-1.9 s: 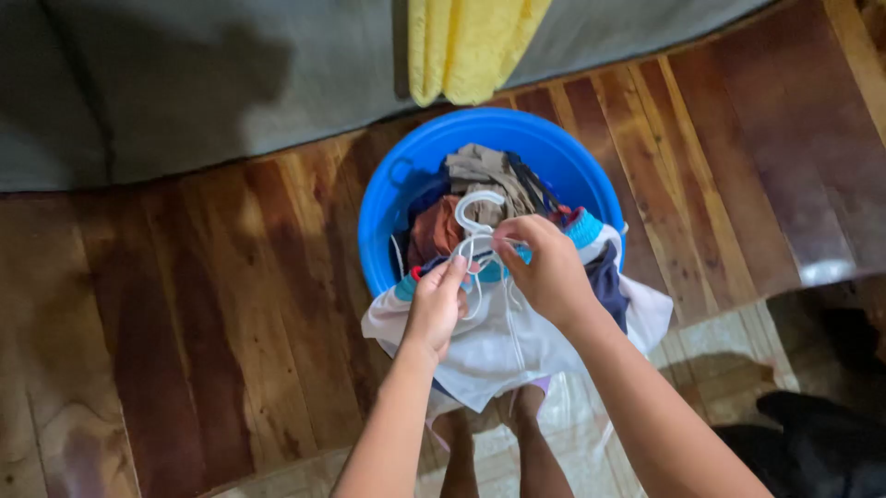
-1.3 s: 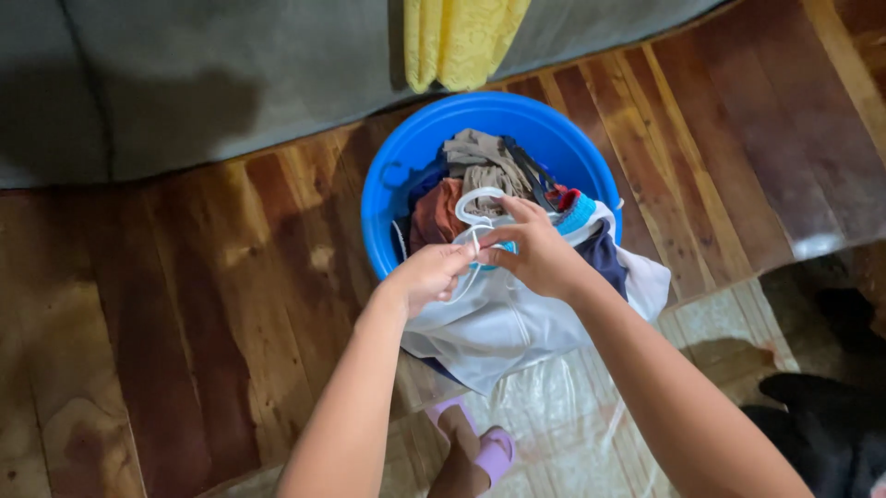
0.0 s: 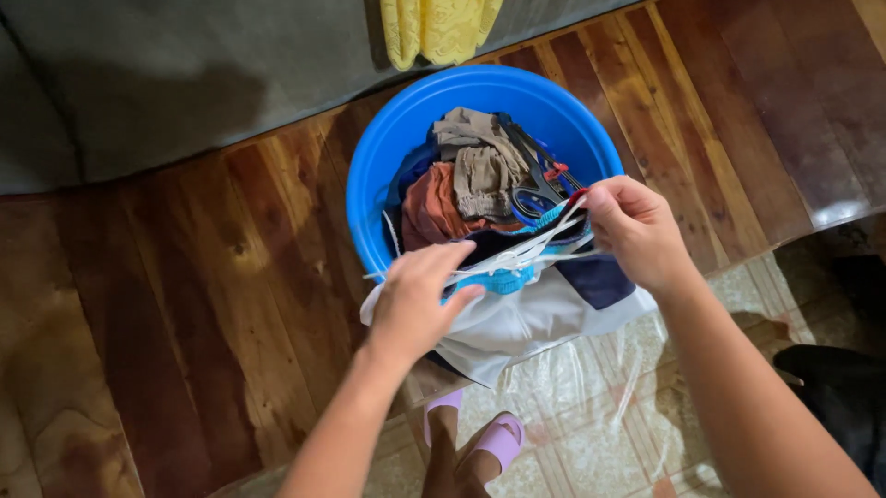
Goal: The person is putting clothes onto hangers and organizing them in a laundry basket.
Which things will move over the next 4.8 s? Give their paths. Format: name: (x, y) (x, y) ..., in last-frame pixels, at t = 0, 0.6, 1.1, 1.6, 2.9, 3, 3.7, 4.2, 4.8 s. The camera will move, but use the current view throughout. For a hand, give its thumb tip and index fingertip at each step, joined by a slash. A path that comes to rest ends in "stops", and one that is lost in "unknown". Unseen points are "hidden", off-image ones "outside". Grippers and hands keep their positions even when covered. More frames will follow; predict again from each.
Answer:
white shorts with blue waistband: (509, 315) (502, 292) (499, 285) (491, 290) (494, 292) (490, 291) (516, 296) outside hidden
white plastic hanger: (509, 255) (461, 192) (456, 203) (453, 201) (455, 193) (452, 192) (480, 213) hidden hidden
left hand: (474, 280)/(466, 246) (430, 223)/(427, 218) (403, 228)/(398, 230) (453, 220)/(463, 214) (452, 201)/(459, 207) (452, 204)/(458, 206) (467, 236)/(467, 229) unknown
right hand: (603, 190)/(595, 205) (499, 234)/(505, 219) (531, 200)/(523, 211) (483, 194)/(469, 190) (459, 212)/(474, 214) (466, 202)/(471, 211) (541, 231)/(539, 202) unknown

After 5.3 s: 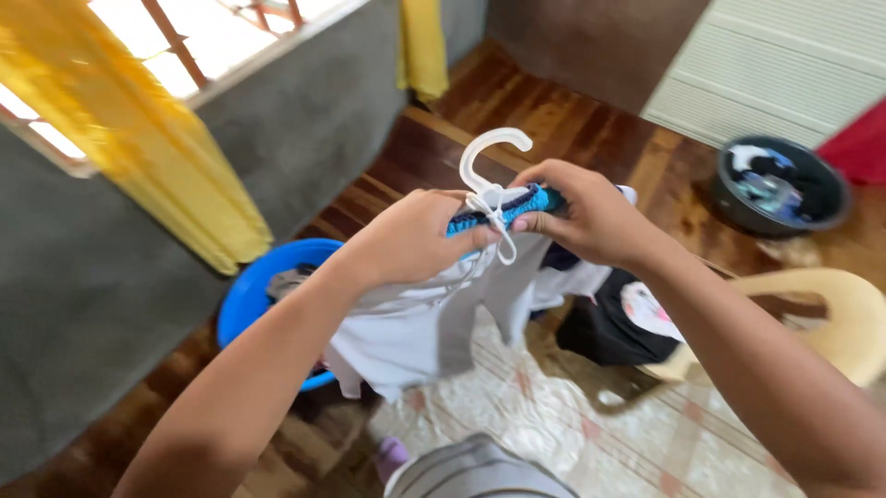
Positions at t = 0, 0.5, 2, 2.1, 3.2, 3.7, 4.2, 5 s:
white shorts with blue waistband: (464, 290) (551, 268) (581, 225) (582, 223) (593, 206) (587, 213) (604, 196) (598, 222)
white plastic hanger: (487, 194) (573, 165) (590, 203) (590, 202) (620, 169) (621, 164) (665, 115) (693, 154)
left hand: (494, 239)/(482, 226) (583, 197)/(581, 184) (576, 204)/(584, 203) (573, 203)/(577, 210) (587, 202)/(587, 185) (533, 191)/(513, 178) (541, 206)/(528, 205) (617, 176)/(624, 159)
right hand: (519, 227)/(528, 181) (716, 181)/(699, 185) (588, 205)/(598, 209) (586, 202)/(595, 209) (627, 150)/(631, 151) (634, 138)/(629, 138) (693, 80)/(689, 80) (711, 38)/(723, 76)

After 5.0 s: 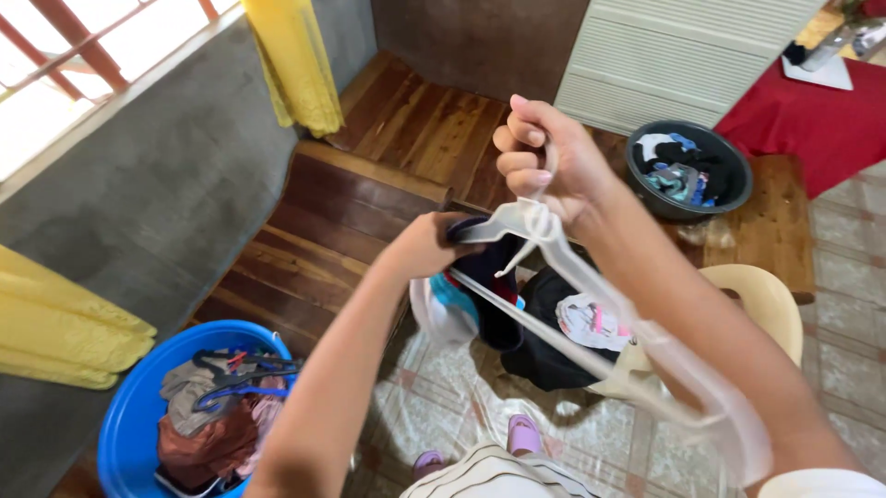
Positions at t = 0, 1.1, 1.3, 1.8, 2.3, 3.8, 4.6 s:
white shorts with blue waistband: (468, 297) (441, 265) (409, 306) (443, 277) (452, 273) (490, 288) (473, 288)
white plastic hanger: (537, 228) (483, 174) (473, 201) (510, 204) (560, 203) (548, 219) (524, 196)
left hand: (477, 243)/(482, 219) (367, 153)/(401, 160) (339, 194)/(352, 183) (333, 209)/(334, 202) (370, 135)/(376, 131) (514, 201)/(507, 205) (507, 206)/(514, 194)
right hand: (524, 93)/(548, 136) (518, 120)/(548, 118) (501, 157)/(515, 160) (529, 173)/(551, 180) (580, 169)/(590, 164) (556, 186)/(562, 185) (591, 213)/(594, 194)

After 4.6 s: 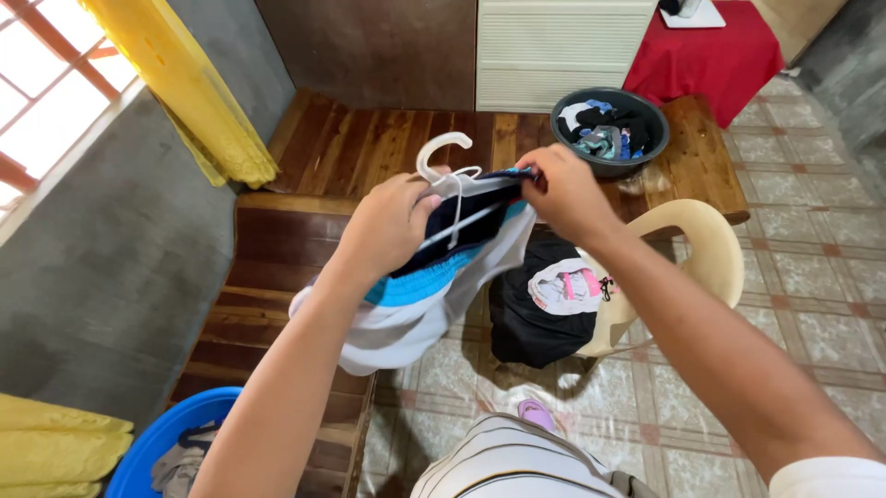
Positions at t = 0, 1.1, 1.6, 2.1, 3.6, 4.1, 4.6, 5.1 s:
white shorts with blue waistband: (422, 284) (447, 276) (472, 300) (450, 277) (512, 250) stops
white plastic hanger: (446, 184) (469, 171) (481, 245) (476, 223) (508, 231) hidden hidden hidden
black plastic hanger: (220, 429) (220, 429) (220, 429) (220, 429) (220, 429) (236, 407) (250, 371) (310, 295)
blue plastic hanger: (290, 438) (290, 438) (290, 438) (290, 438) (290, 438) (133, 428) (176, 391) (285, 285)
red clothespin: hidden (213, 417) (213, 417) (213, 417) (213, 417) (230, 397) (255, 365) (308, 287)
left hand: (435, 198)/(440, 185) (416, 213)/(390, 166) (469, 259)/(478, 251) (455, 236)/(460, 229) (277, 384)/(286, 381) outside (235, 455)/(242, 447) (288, 319)/(293, 316)
right hand: (520, 189)/(518, 170) (493, 224)/(509, 215) (473, 295)/(488, 272) (463, 259)/(473, 247) (346, 271)/(337, 274) (232, 418)/(223, 410) (227, 393)/(218, 384) (300, 293)/(290, 281)

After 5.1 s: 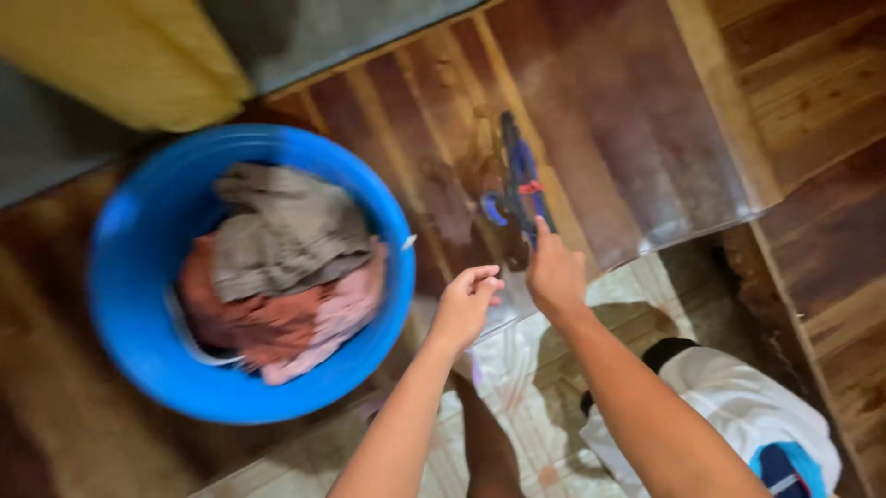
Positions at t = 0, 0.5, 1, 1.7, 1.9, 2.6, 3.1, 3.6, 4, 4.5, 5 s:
beige shorts: (288, 232) (288, 232) (292, 202) (185, 345) (165, 482) (120, 253) (358, 403) (392, 237) (385, 213) (385, 198) (416, 190)
black plastic hanger: (515, 187) (506, 191) (511, 210) (511, 210) (511, 210) (511, 210) (511, 210) (511, 210) (476, 170) (478, 151) (536, 94)
blue plastic hanger: (526, 196) (533, 181) (493, 182) stops
red clothespin: (529, 188) (525, 177) (520, 177) (520, 177) (520, 177) (520, 177) (520, 177) (520, 177) (500, 151) (501, 136) (516, 105)
left hand: (492, 278)/(497, 268) (366, 229)/(369, 218) (253, 262)/(239, 248) outside unknown
right hand: (535, 248)/(543, 215) (520, 224)/(526, 193) (324, 256)/(319, 226) unknown

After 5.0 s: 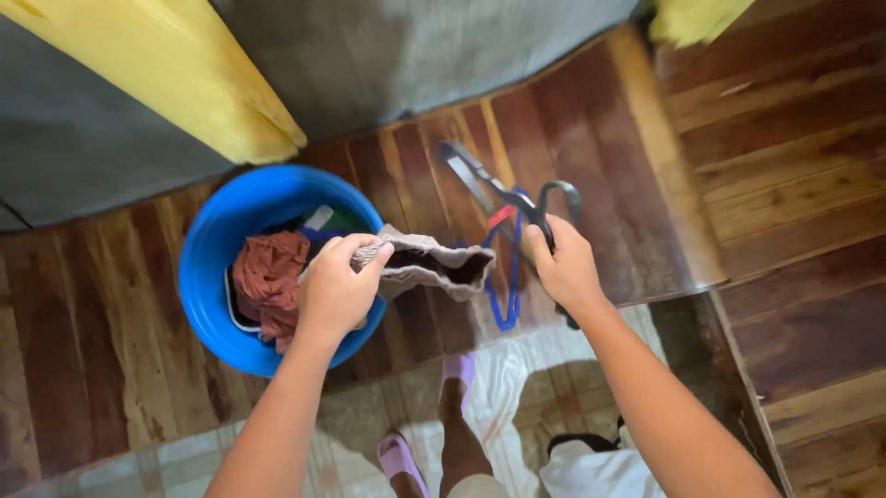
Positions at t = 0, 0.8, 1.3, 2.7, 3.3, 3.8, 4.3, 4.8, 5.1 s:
beige shorts: (422, 266) outside hidden outside outside outside hidden hidden hidden
black plastic hanger: (523, 208) outside outside outside outside outside outside hidden hidden
red clothespin: (501, 216) outside outside outside outside outside hidden hidden hidden

